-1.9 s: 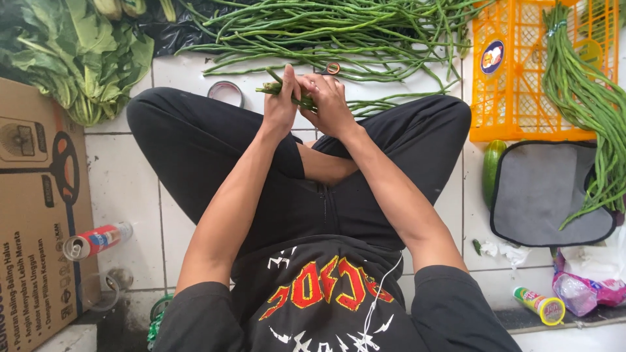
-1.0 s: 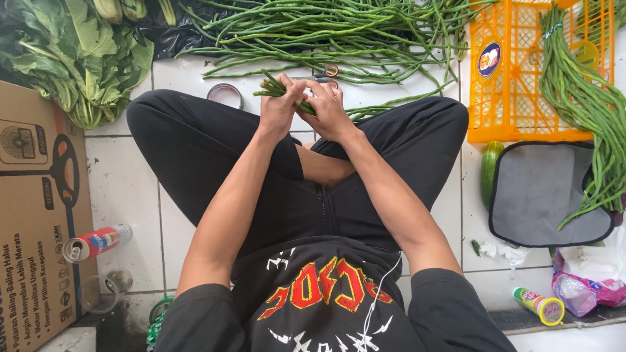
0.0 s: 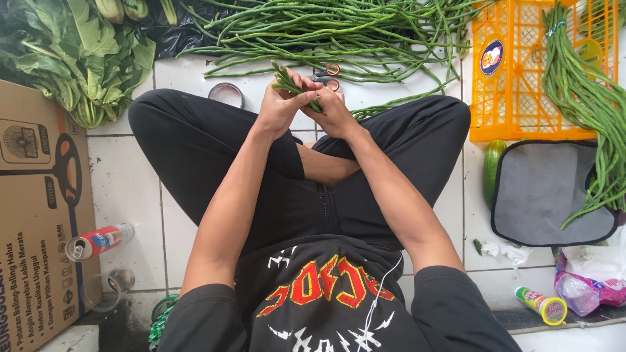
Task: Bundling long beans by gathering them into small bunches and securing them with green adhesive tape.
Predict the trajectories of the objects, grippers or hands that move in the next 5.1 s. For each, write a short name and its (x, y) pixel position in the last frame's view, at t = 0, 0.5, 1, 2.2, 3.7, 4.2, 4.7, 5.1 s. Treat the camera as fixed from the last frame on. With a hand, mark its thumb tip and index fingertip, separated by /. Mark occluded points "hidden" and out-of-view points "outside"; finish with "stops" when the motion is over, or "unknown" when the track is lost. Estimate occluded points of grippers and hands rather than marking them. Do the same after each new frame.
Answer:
bunch of long beans: (313, 105) (311, 106) (309, 105) (306, 111) (304, 106) stops
strip of green tape: hidden hidden hidden (308, 74) (287, 83) stops
left hand: (315, 92)/(299, 86) (303, 80)/(296, 78) (267, 65)/(282, 92) (248, 63)/(266, 91) (253, 66)/(273, 88) (252, 67)/(270, 89) (253, 67)/(272, 89) (256, 66)/(272, 94)
right hand: (301, 108)/(310, 111) (298, 110)/(308, 110) (302, 110)/(303, 103) (303, 109)/(315, 75) (284, 101)/(302, 63) (283, 103)/(298, 74) (280, 105)/(294, 79) (279, 106)/(293, 75)

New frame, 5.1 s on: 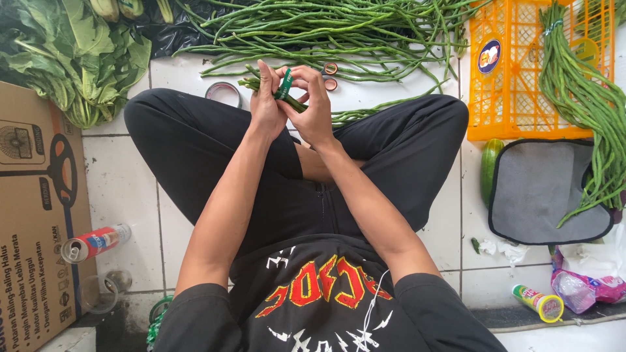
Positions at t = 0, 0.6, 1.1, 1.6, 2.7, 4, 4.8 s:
bunch of long beans: (298, 106) (298, 106) (299, 106) (299, 105) (312, 96) (310, 94) (304, 94)
strip of green tape: (285, 85) (286, 90) (284, 93) (289, 96) (308, 90) (308, 90) (300, 86)
left hand: (254, 66)/(270, 93) (268, 66)/(294, 86) (272, 66)/(289, 87) (287, 72)/(294, 89) (300, 93)/(298, 89) (301, 90)/(294, 92) (295, 84)/(289, 88)
right hand: (278, 106)/(292, 75) (280, 107)/(297, 72) (282, 109)/(290, 98) (286, 104)/(297, 113) (303, 96)/(303, 111) (301, 92)/(303, 111) (298, 93)/(297, 106)

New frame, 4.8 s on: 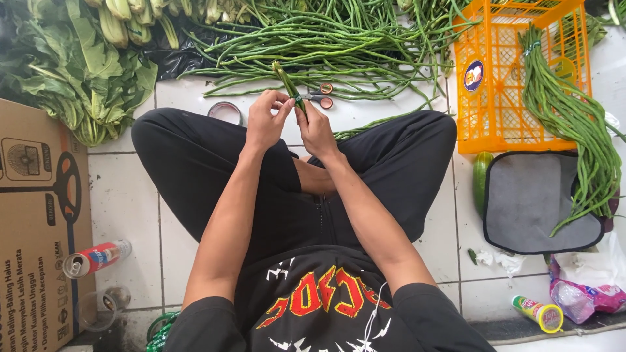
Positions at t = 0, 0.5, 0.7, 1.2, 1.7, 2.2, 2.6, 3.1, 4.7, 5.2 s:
bunch of long beans: (302, 109) (303, 111) (302, 111) (304, 112) (306, 109) (303, 113) (285, 115) (279, 118) hidden (597, 72)
left hand: (293, 99)/(288, 104) (292, 100)/(289, 104) (291, 100)/(288, 104) (281, 91)/(287, 96) (299, 103)/(300, 96) (299, 100)/(303, 97) (250, 76)/(259, 76) (222, 69)/(235, 69) (266, 67)/(269, 62) (277, 86)/(275, 79)
right hand: (296, 107)/(296, 119) (295, 108)/(292, 110) (295, 108)/(291, 101) (298, 109)/(293, 112) (300, 108)/(299, 125) (294, 110)/(294, 122) (285, 126)/(286, 121) (287, 135)/(289, 131) outside (601, 85)/(613, 94)

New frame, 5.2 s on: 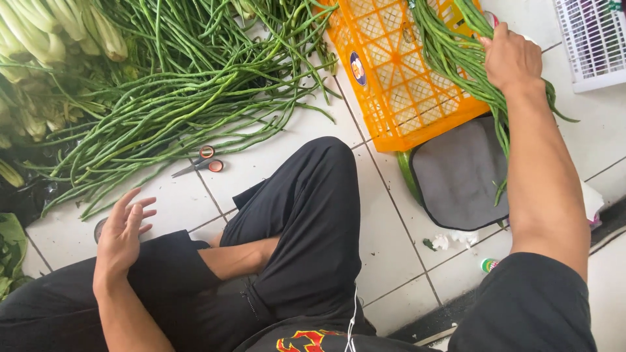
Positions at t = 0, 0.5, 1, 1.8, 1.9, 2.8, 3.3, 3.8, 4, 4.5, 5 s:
bunch of long beans: (479, 24) (479, 48) hidden hidden hidden hidden hidden hidden hidden hidden hidden
large stack of taped long beans: (468, 65) (468, 65) (498, 68) (492, 67) (495, 67) (487, 74) (488, 75) (488, 79) (489, 80) (492, 87) (497, 90)
left hand: (139, 207)/(139, 190) (161, 215)/(154, 193) (173, 219)/(168, 201) (179, 224)/(169, 202) (183, 228)/(169, 203) (187, 233)/(174, 205) (190, 238)/(176, 205) (188, 232)/(176, 206) (187, 228)/(177, 206) (192, 235)/(178, 206) (190, 230)/(178, 206)
right hand: (487, 38)/(502, 43) (472, 36)/(474, 30) (440, 52)/(468, 28) (413, 79)/(417, 65) (422, 72)/(425, 60) (475, 102)/(513, 53) (495, 125)/(524, 70) (498, 118)/(521, 75) (498, 122)/(519, 75) (495, 133)/(536, 82) (496, 132)/(538, 105)

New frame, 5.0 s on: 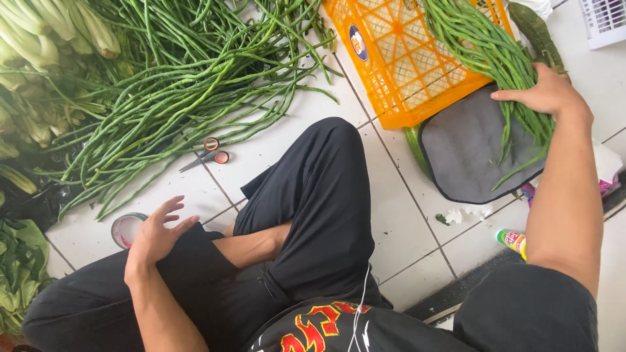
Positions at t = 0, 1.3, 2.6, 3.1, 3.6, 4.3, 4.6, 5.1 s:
large stack of taped long beans: (496, 58) (455, 48) stops
bunch of long beans: hidden hidden (171, 105) (173, 110) (154, 104) (114, 112) (105, 108) (135, 148)
left hand: (196, 223)/(182, 200) (190, 221)/(179, 200) (204, 232)/(196, 201) (203, 227)/(196, 203) (202, 227)/(197, 203) (62, 138)/(86, 126) outside outside
right hand: (496, 101)/(539, 69) (359, 34)/(364, 19) (171, 129)/(146, 106) (172, 129)/(160, 116) (149, 114)/(141, 105) (105, 122)/(78, 114) (114, 111)/(74, 99) (214, 108)/(200, 101)

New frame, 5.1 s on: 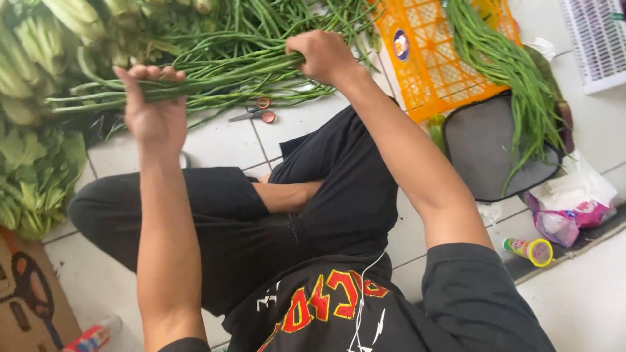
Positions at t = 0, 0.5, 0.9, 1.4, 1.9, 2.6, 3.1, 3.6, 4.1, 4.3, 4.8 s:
bunch of long beans: (240, 73) (249, 91) (235, 147) (235, 141) (235, 142) (232, 152) (234, 156) (231, 154) (232, 136) (226, 143) (227, 150)
left hand: (118, 77)/(140, 74) (111, 123)/(130, 117) (193, 114)/(220, 105) (193, 111)/(206, 96) (182, 111)/(195, 98) (144, 119)/(162, 135) (160, 115)/(173, 128) (156, 113)/(170, 106) (135, 117)/(158, 119) (161, 111)/(167, 130) (155, 119)/(158, 137)
right hand: (301, 62)/(294, 53) (332, 50)/(330, 50) (228, 145)/(223, 134) (226, 143)/(225, 141) (227, 140)/(223, 140) (235, 115)/(233, 110) (223, 88)/(222, 86) (235, 128)/(230, 124) (261, 132)/(260, 127) (260, 149)/(254, 123) (226, 163)/(221, 147)

